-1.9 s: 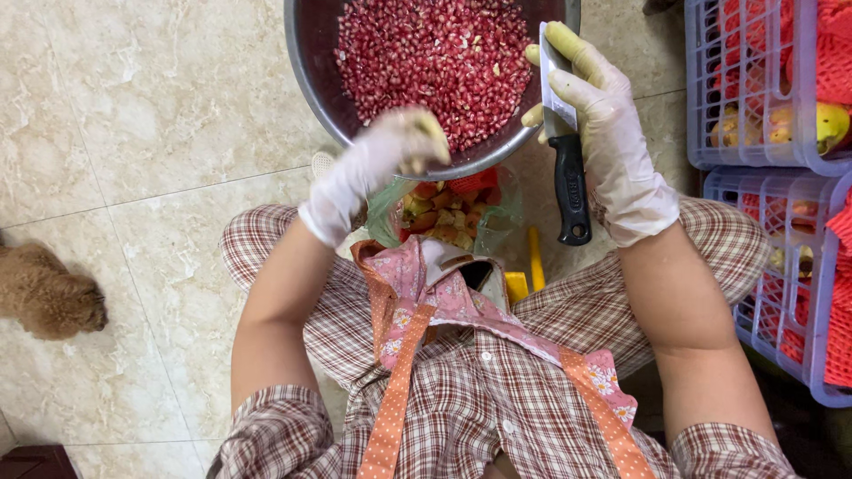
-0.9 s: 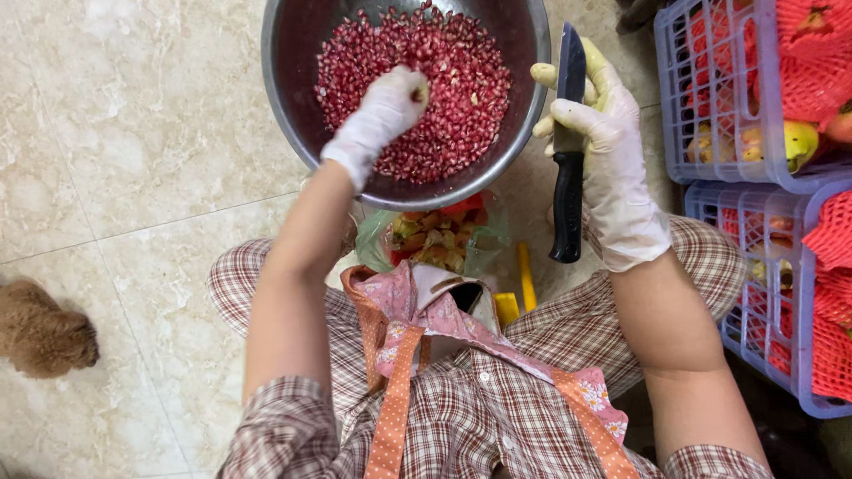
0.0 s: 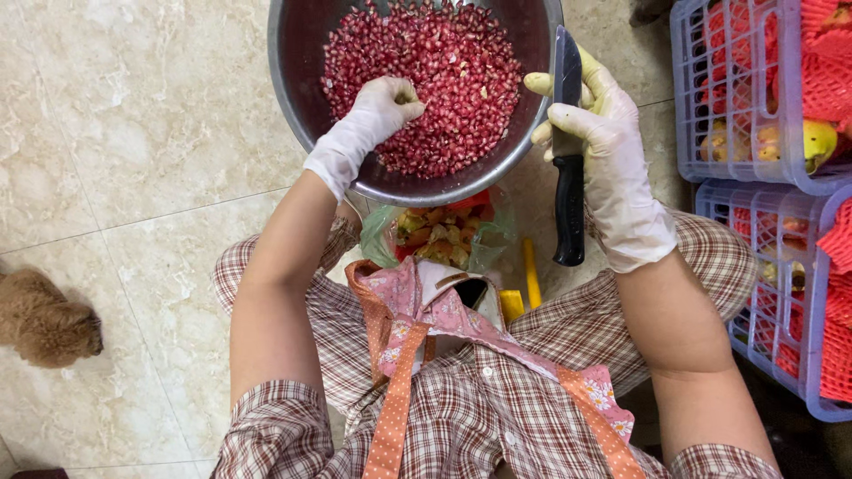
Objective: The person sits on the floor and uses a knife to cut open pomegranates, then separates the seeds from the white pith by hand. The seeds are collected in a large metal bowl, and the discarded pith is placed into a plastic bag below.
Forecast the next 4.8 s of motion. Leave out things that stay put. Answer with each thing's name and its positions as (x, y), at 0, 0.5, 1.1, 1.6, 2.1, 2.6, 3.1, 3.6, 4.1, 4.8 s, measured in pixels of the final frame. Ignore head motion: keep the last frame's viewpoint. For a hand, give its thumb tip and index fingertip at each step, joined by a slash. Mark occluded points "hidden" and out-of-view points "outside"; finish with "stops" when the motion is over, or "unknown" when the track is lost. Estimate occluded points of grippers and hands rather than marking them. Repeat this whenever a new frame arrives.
black-handled knife: (567, 146) (566, 147) (573, 148) (569, 148) (571, 142) (492, 171) (475, 158) (453, 184) (459, 185) (491, 126)
small bit of white pith: (483, 92) (483, 92) (483, 92) (483, 92) (471, 67) (440, 141) (435, 139) (400, 123) (401, 124) hidden
left hand: (421, 111)/(415, 108) (428, 84)/(438, 80) (455, 76)/(451, 76) (471, 89)/(476, 83) (460, 60)/(465, 57) (438, 130)/(441, 111) (433, 133)/(440, 117) (403, 106)/(413, 95) (403, 108)/(410, 97) (468, 241)/(474, 244)
right hand: (557, 114)/(562, 42) (556, 115)/(561, 43) (563, 111)/(567, 46) (558, 113)/(563, 48) (560, 105)/(563, 45) (457, 139)/(462, 90) (444, 142)/(447, 118) (420, 168)/(417, 108) (423, 162)/(419, 108) (457, 139)/(465, 73)

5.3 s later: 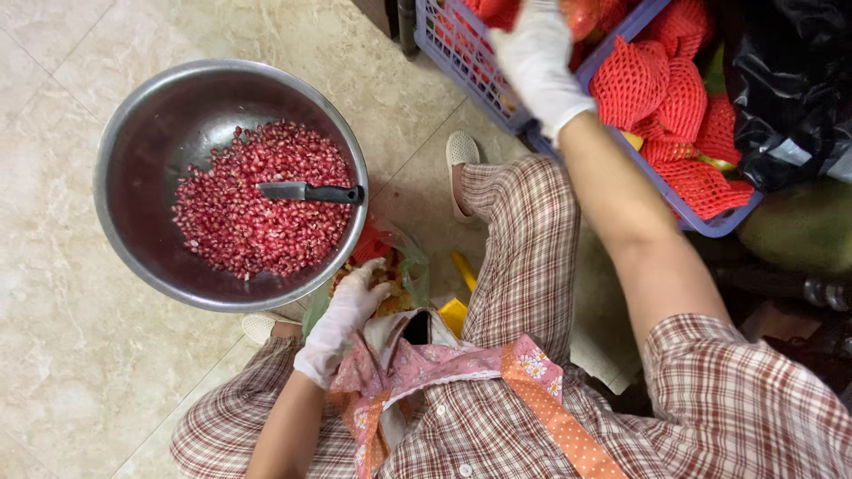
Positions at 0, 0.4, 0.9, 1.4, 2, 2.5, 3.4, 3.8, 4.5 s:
black-handled knife: (310, 193) (310, 193) (310, 193) (310, 193) (310, 193) (312, 195) (324, 243) (355, 249) (354, 241)
yellow pomegranate: (557, 80) (556, 76) (554, 71) (551, 69) (509, 39) (254, 236) (253, 248) (267, 243) (271, 262)
left hand: (386, 286)/(381, 260) (384, 259)/(387, 244) (365, 243)/(368, 229) (361, 241)/(364, 225) (356, 227)/(348, 195) (214, 244)/(242, 219) (289, 263)/(237, 219) (315, 256)/(245, 222) (232, 259)/(279, 237)
right hand: (493, 30)/outside (501, 70)/(543, 60) (530, 57)/(561, 53) (530, 52)/(563, 48) (515, 17)/outside (312, 209)/(285, 165) (327, 242)/(278, 210) (297, 252)/(285, 215) (318, 252)/(294, 221)

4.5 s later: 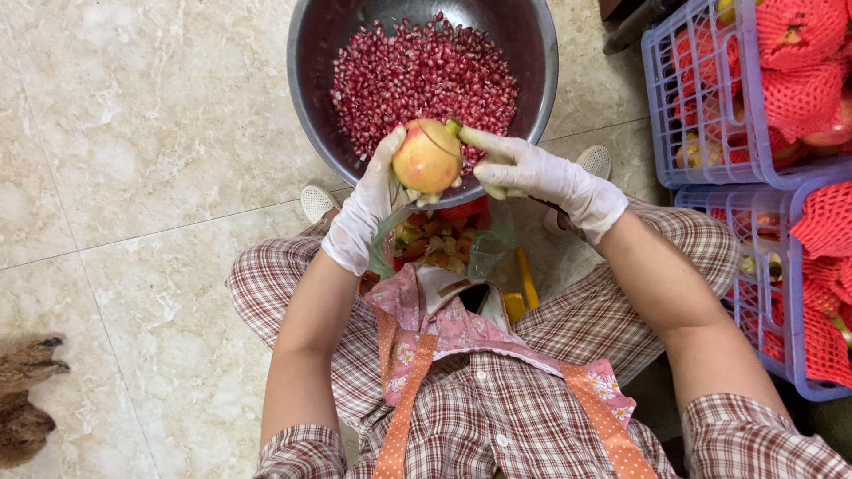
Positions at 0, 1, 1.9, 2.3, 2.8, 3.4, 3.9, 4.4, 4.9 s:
black-handled knife: (515, 182) (515, 177) (515, 174) (515, 173) (506, 179) (506, 181) (497, 189) stops
yellow pomegranate: (427, 156) (438, 133) (438, 157) (446, 146) (383, 141) stops
pomegranate rind cap: hidden hidden (452, 136) (475, 104) (446, 131) (436, 126) stops
left hand: (396, 131)/(436, 137) (439, 134)/(420, 106) (430, 141)/(447, 134) (454, 165)/(442, 113) (452, 128)/(445, 126) (447, 123)/(433, 121) (441, 116)/(427, 118) (443, 118)/(431, 119) (436, 118)/(427, 115)
right hand: (480, 172)/(461, 130) (477, 150)/(468, 118) (464, 159)/(452, 121) (504, 98)/(503, 149) (481, 115)/(488, 171) (475, 114)/(469, 89) (462, 137)/(448, 116) (458, 147)/(450, 119) (472, 137)/(452, 126)

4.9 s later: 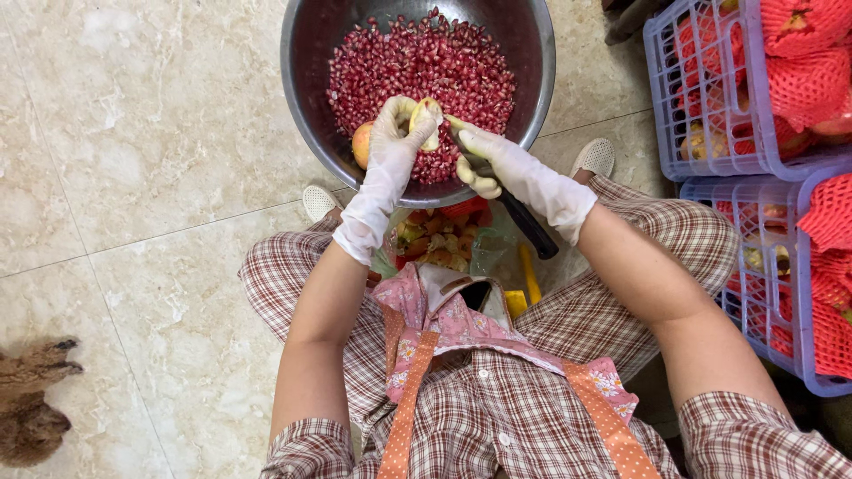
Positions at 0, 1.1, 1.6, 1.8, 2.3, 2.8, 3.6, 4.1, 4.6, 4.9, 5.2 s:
black-handled knife: (499, 190) (499, 197) (530, 163) (533, 155) (522, 165) (495, 197) (499, 182) (494, 201) (490, 195) (494, 177) (512, 180)
yellow pomegranate: (374, 145) (374, 145) (374, 145) (374, 145) (378, 134) (416, 116) (419, 120) (414, 103) (415, 111) (421, 118) (417, 106)
pomegranate rind cap: (426, 124) (423, 120) (438, 157) (457, 220) hidden hidden hidden hidden hidden hidden hidden
left hand: (432, 116)/(423, 113) (432, 116)/(417, 113) (439, 154)/(433, 146) (479, 236)/(471, 229) (403, 139)/(369, 115) (412, 96)/(413, 85) (395, 85)/(431, 103) (403, 89)/(392, 92) (417, 99)/(402, 72) (391, 89)/(435, 106) (389, 86)/(419, 89)
right hand: (468, 135)/(449, 124) (446, 153)/(447, 113) (501, 98)/(500, 68) (510, 89)/(487, 83) (499, 101)/(481, 86) (457, 152)/(452, 109) (456, 164)/(455, 100) (446, 169)/(438, 122) (453, 155)/(447, 114) (458, 163)/(456, 96) (467, 149)/(470, 97)

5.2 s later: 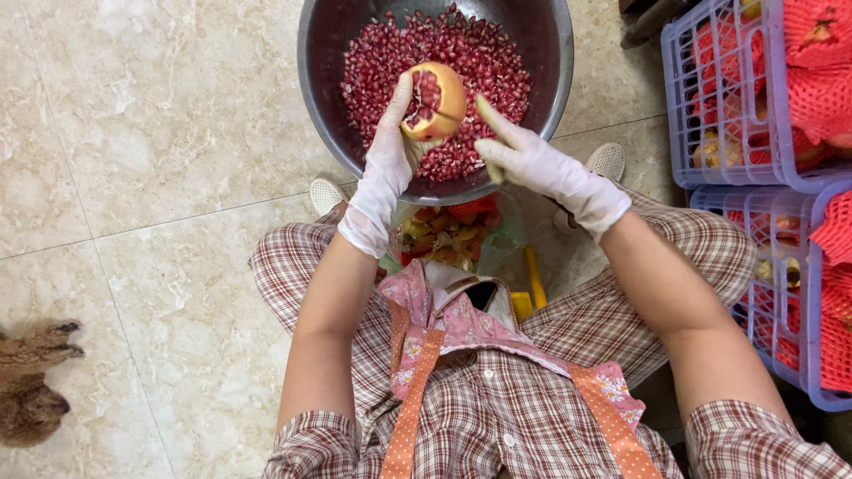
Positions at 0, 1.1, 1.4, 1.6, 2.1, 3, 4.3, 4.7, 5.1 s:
black-handled knife: (522, 180) (505, 174) (512, 190) (504, 198) (497, 174) (505, 157) (493, 89) (451, 129) (476, 119)
yellow pomegranate: (431, 102) (434, 109) (431, 96) (432, 100) (431, 110) (443, 109) (439, 93) stops
left hand: (401, 82)/(431, 86) (401, 86)/(438, 98) (407, 88)/(412, 81) (415, 95)/(414, 69) (410, 93)/(429, 95) (415, 86)/(426, 98) (405, 79)/(422, 74) (410, 86)/(435, 73) (415, 87)/(434, 79)
right hand: (478, 147)/(482, 96) (469, 161)/(468, 103) (471, 154)/(472, 105) (463, 154)/(458, 109) (463, 162)/(471, 92) (461, 95)/(455, 95) (498, 124)/(504, 71) (465, 162)/(453, 153) (467, 162)/(459, 161)

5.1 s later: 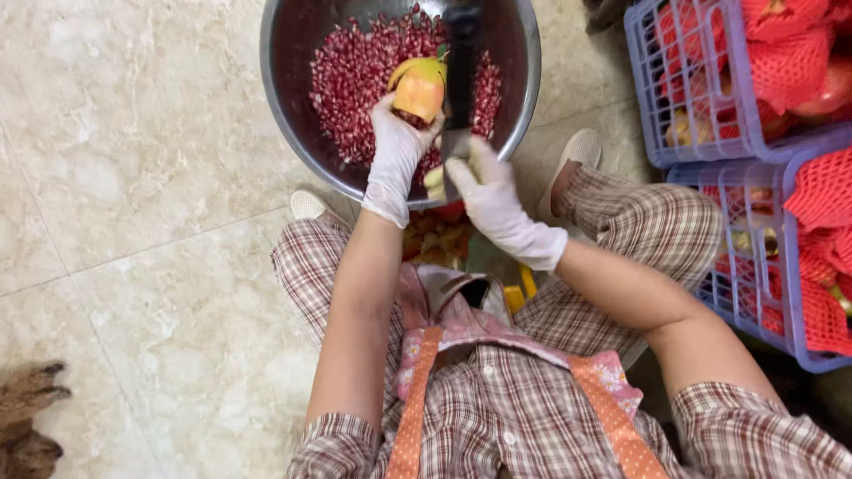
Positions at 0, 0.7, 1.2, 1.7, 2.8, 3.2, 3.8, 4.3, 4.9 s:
black-handled knife: (457, 120) (443, 128) (454, 123) (441, 128) (430, 134) (441, 116) (451, 111) (457, 99) (450, 118)
left hand: (394, 91)/(412, 82) (400, 90)/(418, 72) (401, 79)/(421, 78) (397, 86)/(425, 62) (386, 88)/(401, 73) (383, 84)/(404, 70) (388, 79)/(406, 65) (403, 71)/(414, 61) (400, 86)/(411, 75)
right hand: (452, 163)/(444, 162) (453, 153)/(443, 154) (459, 139)/(450, 146) (455, 146)/(447, 159) (440, 158)/(433, 160) (452, 168)/(445, 163) (453, 156)/(443, 158) (469, 135)/(456, 140) (465, 140)/(453, 150)

